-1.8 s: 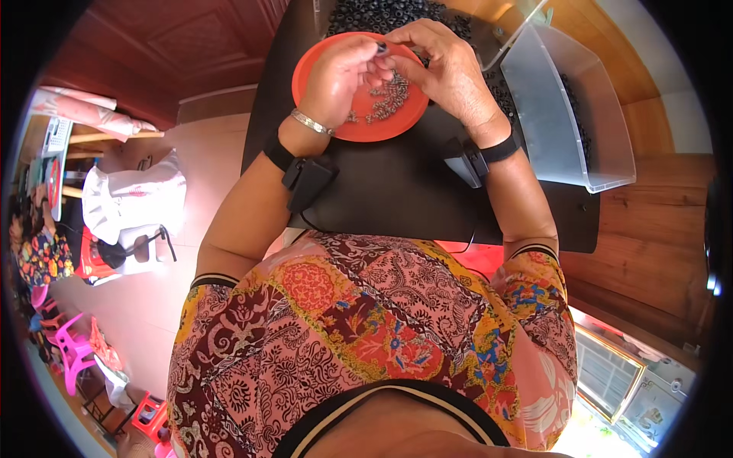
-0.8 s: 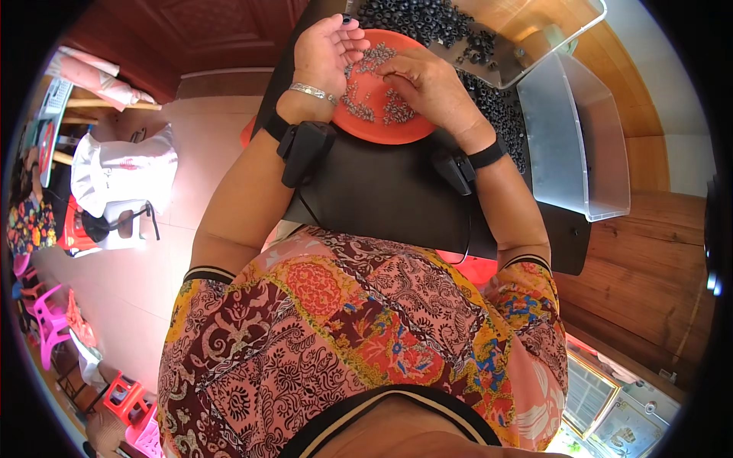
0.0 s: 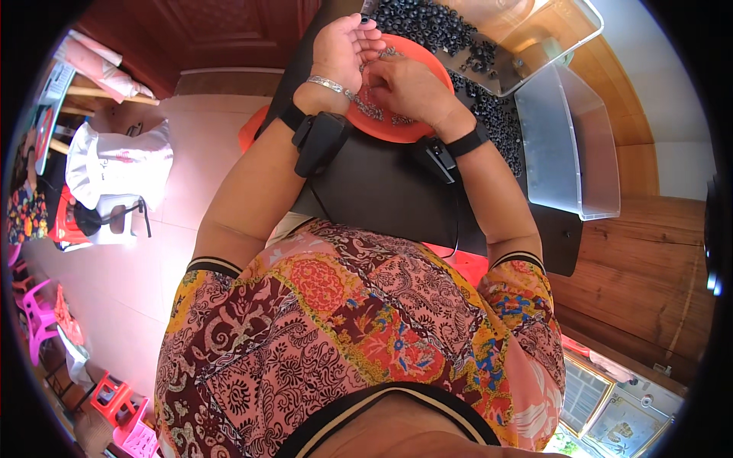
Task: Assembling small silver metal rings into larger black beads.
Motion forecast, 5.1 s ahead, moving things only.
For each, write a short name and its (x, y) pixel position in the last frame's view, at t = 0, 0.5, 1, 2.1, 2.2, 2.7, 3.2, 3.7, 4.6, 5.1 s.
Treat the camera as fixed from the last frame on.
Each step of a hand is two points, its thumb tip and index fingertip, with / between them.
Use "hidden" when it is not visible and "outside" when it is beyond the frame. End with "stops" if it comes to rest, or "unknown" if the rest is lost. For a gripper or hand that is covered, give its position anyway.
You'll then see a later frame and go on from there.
black bead: (365, 19) (364, 20) (371, 24) (423, 62) (422, 62) (414, 63) (402, 47) (401, 51) (426, 66) (427, 70)
left hand: (353, 17)/(371, 26) (353, 19)/(371, 27) (361, 20)/(378, 30) (414, 57)/(421, 67) (414, 57)/(420, 67) (408, 59)/(415, 68) (393, 40)/(401, 54) (392, 43)/(400, 57) (415, 57)/(427, 73) (415, 62)/(426, 78)
right hand: (377, 93)/(378, 87) (376, 90)/(369, 81) (394, 77)/(394, 72) (434, 56)/(428, 58) (432, 56)/(427, 59) (424, 58)/(424, 56) (495, 91)/(496, 84) (464, 118)/(465, 112) (457, 63)/(444, 55) (445, 69)/(437, 59)

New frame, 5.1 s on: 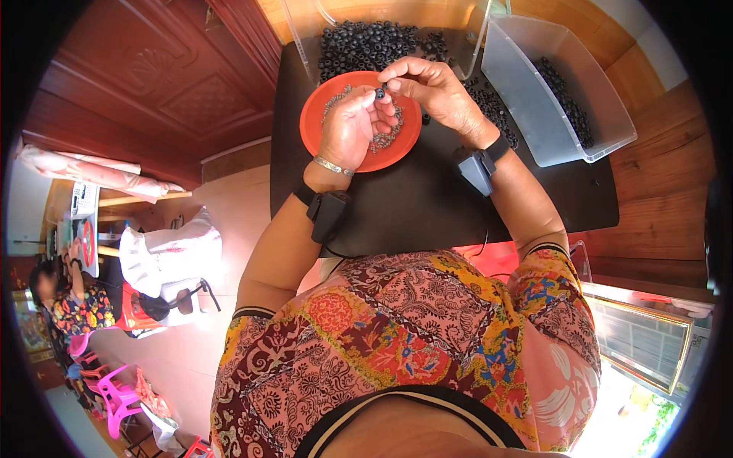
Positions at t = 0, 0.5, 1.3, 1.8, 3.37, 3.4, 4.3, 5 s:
right hand: (392, 84)/(381, 80) (392, 92)/(382, 85) (387, 95)/(380, 83) (383, 100)/(377, 83) (383, 104)/(381, 87) (383, 104)/(381, 87) (383, 105)/(381, 88) (384, 93)/(386, 84)

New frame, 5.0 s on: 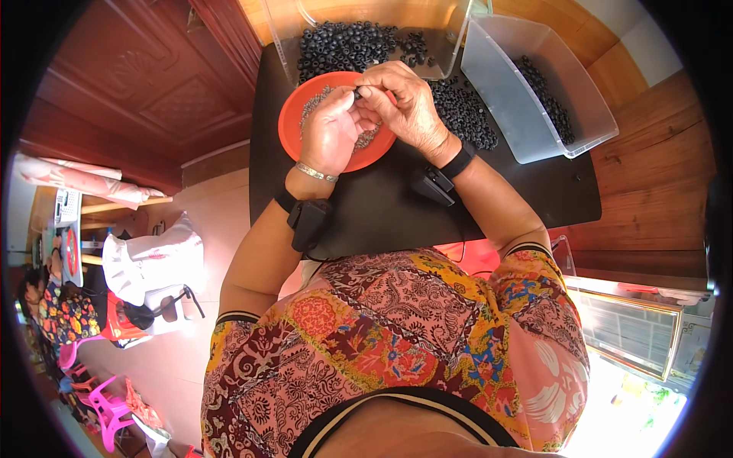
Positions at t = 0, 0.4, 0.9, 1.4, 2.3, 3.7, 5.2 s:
black bead: hidden hidden hidden hidden hidden (354, 92) (315, 82)
left hand: (345, 92)/(361, 91) (343, 90)/(360, 89) (347, 96)/(363, 95) (343, 97)/(357, 98) (336, 92)/(349, 98) (345, 91)/(361, 91) (305, 82)/(321, 84)
right hand: (363, 93)/(365, 85) (356, 105)/(363, 87) (360, 108)/(363, 94) (358, 109)/(356, 94) (409, 119)/(407, 105) (364, 105)/(359, 82) (360, 143)/(354, 140)

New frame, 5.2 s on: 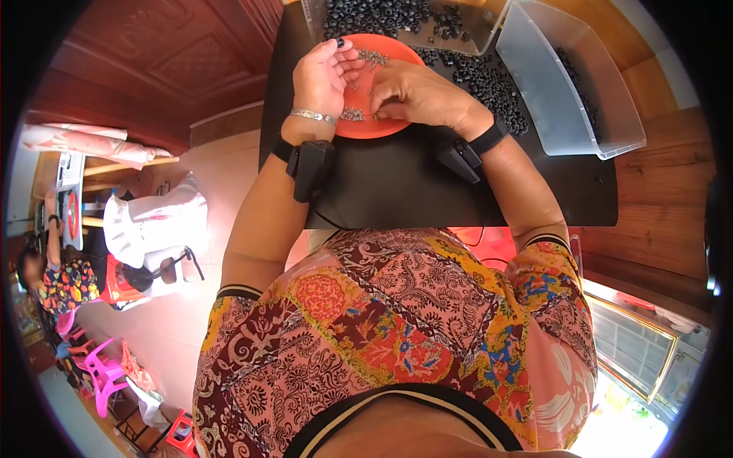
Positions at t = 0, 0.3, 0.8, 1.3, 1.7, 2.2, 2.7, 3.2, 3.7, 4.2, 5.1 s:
black bead: (340, 42) (339, 42) (339, 41) (338, 40) (339, 40) (334, 38) (317, 38) (320, 37) (321, 39) (331, 39) (363, 55)
left hand: (330, 41)/(347, 45) (330, 42)/(347, 46) (328, 41)/(348, 45) (326, 40)/(348, 44) (327, 40)/(348, 44) (322, 37)/(344, 41) (306, 38)/(325, 40) (307, 38)/(328, 39) (311, 39)/(331, 41) (319, 37)/(341, 40) (352, 49)/(369, 49)
right hand: (384, 110)/(378, 107) (393, 85)/(386, 79) (384, 104)/(379, 101) (398, 102)/(391, 95) (398, 80)/(386, 73) (393, 81)/(384, 75) (385, 59)/(380, 52) (379, 95)/(370, 92) (383, 88)/(373, 86) (375, 96)/(370, 91) (369, 48)/(367, 42)

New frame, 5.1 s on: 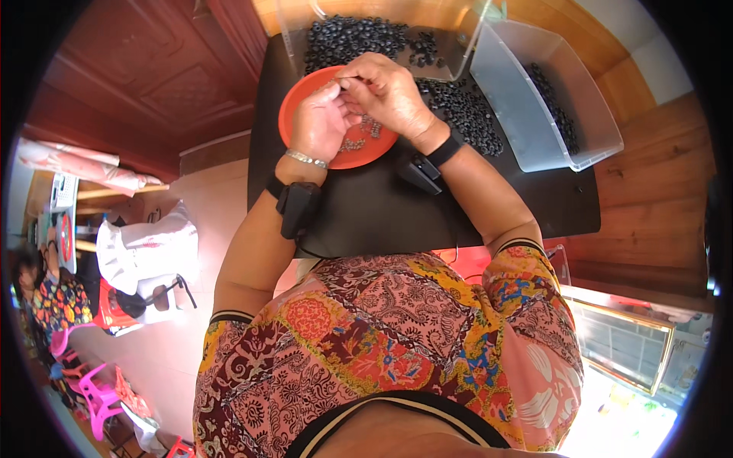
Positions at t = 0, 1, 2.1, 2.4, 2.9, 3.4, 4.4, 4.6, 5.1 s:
black bead: (342, 88) (338, 80) (336, 80) (331, 78) (345, 84) (355, 88) (357, 91) (356, 90) (350, 84)
left hand: (332, 82)/(349, 82) (328, 79)/(345, 86) (323, 78)/(341, 85) (319, 76)/(337, 82) (332, 80)/(353, 88) (341, 84)/(359, 92) (346, 87)/(362, 95) (345, 86)/(361, 95) (339, 81)/(356, 80)
right hand: (347, 81)/(346, 75) (428, 92)/(424, 86) (355, 83)/(352, 83) (356, 84)/(346, 77) (364, 76)/(354, 72) (365, 82)/(360, 79) (368, 85)/(363, 81) (366, 84)/(359, 77) (356, 96)/(348, 74)

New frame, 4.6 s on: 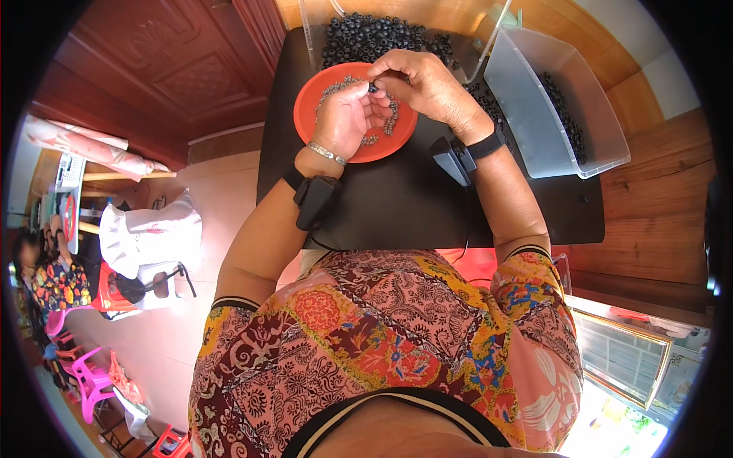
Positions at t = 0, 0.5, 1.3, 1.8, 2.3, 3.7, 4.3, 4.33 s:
black bead: (372, 87) (367, 81) (368, 81) (489, 12) hidden hidden hidden hidden
black bead: hidden hidden hidden hidden hidden (377, 78) (355, 72) (349, 68)
left hand: (362, 83)/(377, 92) (356, 77)/(373, 77) (352, 76)/(373, 76) (345, 76)/(370, 85) (351, 80)/(370, 89) (362, 78)/(381, 80) (345, 69)/(364, 75) (340, 68)/(359, 74)
right hand: (383, 82)/(376, 75) (372, 93)/(366, 71) (369, 89)/(370, 74) (480, 19)/(491, 7) (439, 68)/(436, 62) (383, 85)/(378, 69) (375, 80)/(372, 70) (376, 78)/(372, 70)

